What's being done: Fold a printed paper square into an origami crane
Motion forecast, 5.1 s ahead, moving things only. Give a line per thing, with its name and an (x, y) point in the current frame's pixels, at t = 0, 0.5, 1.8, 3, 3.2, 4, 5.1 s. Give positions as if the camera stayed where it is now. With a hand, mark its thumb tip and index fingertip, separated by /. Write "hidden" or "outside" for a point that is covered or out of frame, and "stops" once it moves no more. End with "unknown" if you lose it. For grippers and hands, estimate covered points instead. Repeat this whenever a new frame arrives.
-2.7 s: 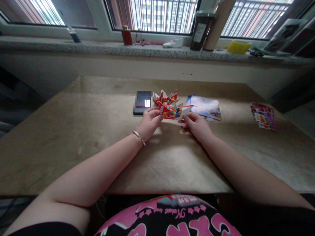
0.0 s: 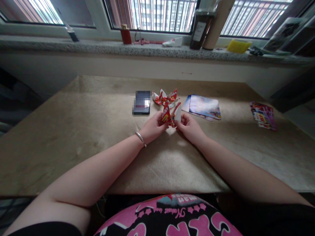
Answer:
red and white printed origami paper: (171, 116) (171, 116) (172, 118) (166, 118) (167, 117) (168, 123) (168, 124)
left hand: (172, 124)/(170, 118) (172, 125)/(172, 118) (169, 130)/(172, 119) (168, 119)/(164, 115) (167, 116)/(163, 116) (171, 121)/(166, 119) (169, 125)/(167, 121)
right hand: (173, 121)/(176, 120) (171, 124)/(174, 119) (170, 129)/(170, 122) (165, 120)/(170, 120) (163, 120)/(167, 120) (171, 119)/(173, 120) (169, 122)/(171, 121)

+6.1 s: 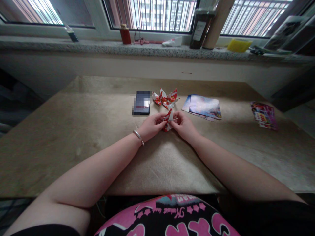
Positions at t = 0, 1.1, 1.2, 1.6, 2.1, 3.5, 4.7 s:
left hand: (167, 123)/(170, 118) (166, 127)/(167, 120) (166, 127)/(167, 121) (166, 127)/(168, 123) (165, 127)/(168, 123) (163, 130)/(168, 127) (160, 132)/(171, 128)
right hand: (168, 122)/(171, 119) (169, 124)/(169, 118) (168, 126)/(169, 121) (167, 128)/(170, 122) (169, 132)/(169, 122) (177, 127)/(174, 128) (173, 123)/(168, 119)

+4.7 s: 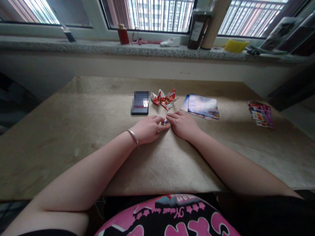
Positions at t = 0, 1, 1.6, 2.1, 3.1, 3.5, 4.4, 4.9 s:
left hand: (159, 132)/(170, 128) (160, 133)/(169, 124) (160, 131)/(167, 123) (158, 129)/(164, 125) (160, 126)/(161, 125) (161, 126)/(160, 127) (160, 124)/(162, 123) (162, 124)/(159, 126)
right hand: (171, 123)/(166, 119) (173, 123)/(167, 115) (179, 126)/(173, 125) (175, 126)/(173, 125) (170, 129)/(169, 127) (173, 126)/(172, 127) (171, 126)/(170, 123) (170, 126)/(170, 127)

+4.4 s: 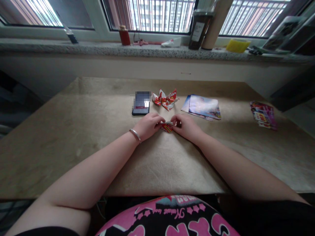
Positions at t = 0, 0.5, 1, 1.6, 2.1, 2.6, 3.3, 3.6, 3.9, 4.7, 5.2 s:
left hand: (161, 124)/(164, 123) (163, 125)/(160, 126) (156, 125)/(155, 125) (154, 125)/(154, 125) (160, 125)/(160, 126) (166, 132)/(165, 127) (162, 126)/(162, 126) (164, 126)/(162, 126) (164, 128)/(163, 127) (160, 127)/(161, 128) (157, 123)/(157, 126)
right hand: (172, 126)/(171, 124) (171, 126)/(171, 127) (177, 127)/(177, 128) (174, 128)/(173, 126) (173, 128)/(174, 129) (173, 124)/(174, 126) (171, 127)/(171, 125) (170, 127)/(172, 126) stops

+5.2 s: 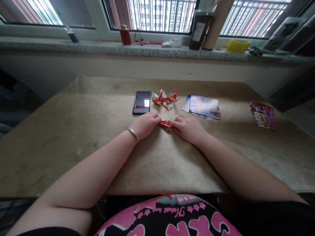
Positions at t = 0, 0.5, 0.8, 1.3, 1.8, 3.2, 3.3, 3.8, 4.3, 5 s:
red and white printed origami paper: (166, 125) (167, 126) (168, 126) (170, 125) (170, 125) (171, 124) (171, 124) (171, 123) (171, 124) (174, 128)
left hand: (157, 122)/(157, 125) (156, 127)/(162, 127) (156, 127)/(161, 127) (160, 131)/(164, 125) (164, 130)/(170, 123) (165, 134)/(171, 129) (165, 132)/(171, 130) (164, 131)/(169, 130) (165, 129)/(166, 127) (168, 127)/(166, 122)
right hand: (173, 127)/(173, 128) (175, 129)/(171, 130) (178, 129)/(176, 131) (182, 128)/(178, 130) (175, 130)/(170, 130) (171, 125)/(170, 115) (172, 124)/(169, 115) (177, 123)/(172, 115) (172, 128)/(171, 122) (170, 123)/(173, 123)

